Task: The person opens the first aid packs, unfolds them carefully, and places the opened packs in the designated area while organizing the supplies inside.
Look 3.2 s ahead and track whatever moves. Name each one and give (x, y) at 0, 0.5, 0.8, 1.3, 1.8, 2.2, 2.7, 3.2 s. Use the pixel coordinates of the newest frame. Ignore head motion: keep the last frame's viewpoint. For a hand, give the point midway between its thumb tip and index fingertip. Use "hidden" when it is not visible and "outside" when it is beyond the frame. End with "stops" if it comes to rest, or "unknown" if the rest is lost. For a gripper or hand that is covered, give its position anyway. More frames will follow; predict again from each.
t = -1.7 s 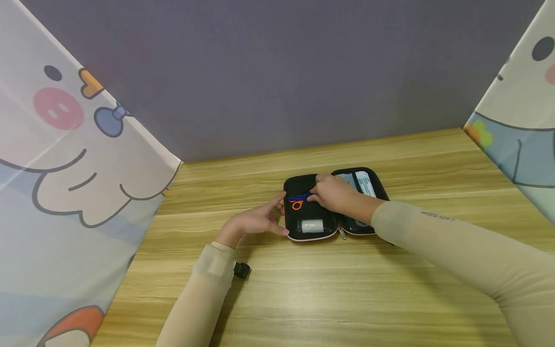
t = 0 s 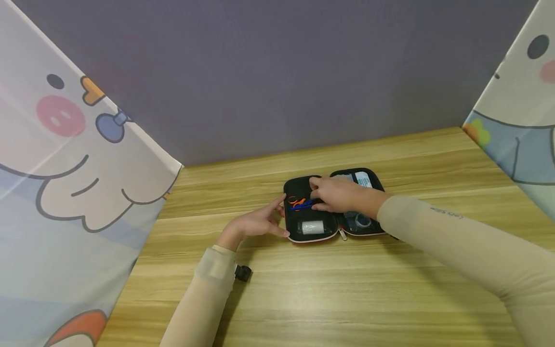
blue plastic tweezers: (304, 206) (304, 200) (303, 202) (301, 199) (300, 196) (302, 194) stops
small orange-handled scissors: (299, 202) (297, 193) stops
right hand: (315, 209) (321, 208) (317, 209) (316, 201) (314, 198) (313, 195) (312, 194) (343, 175)

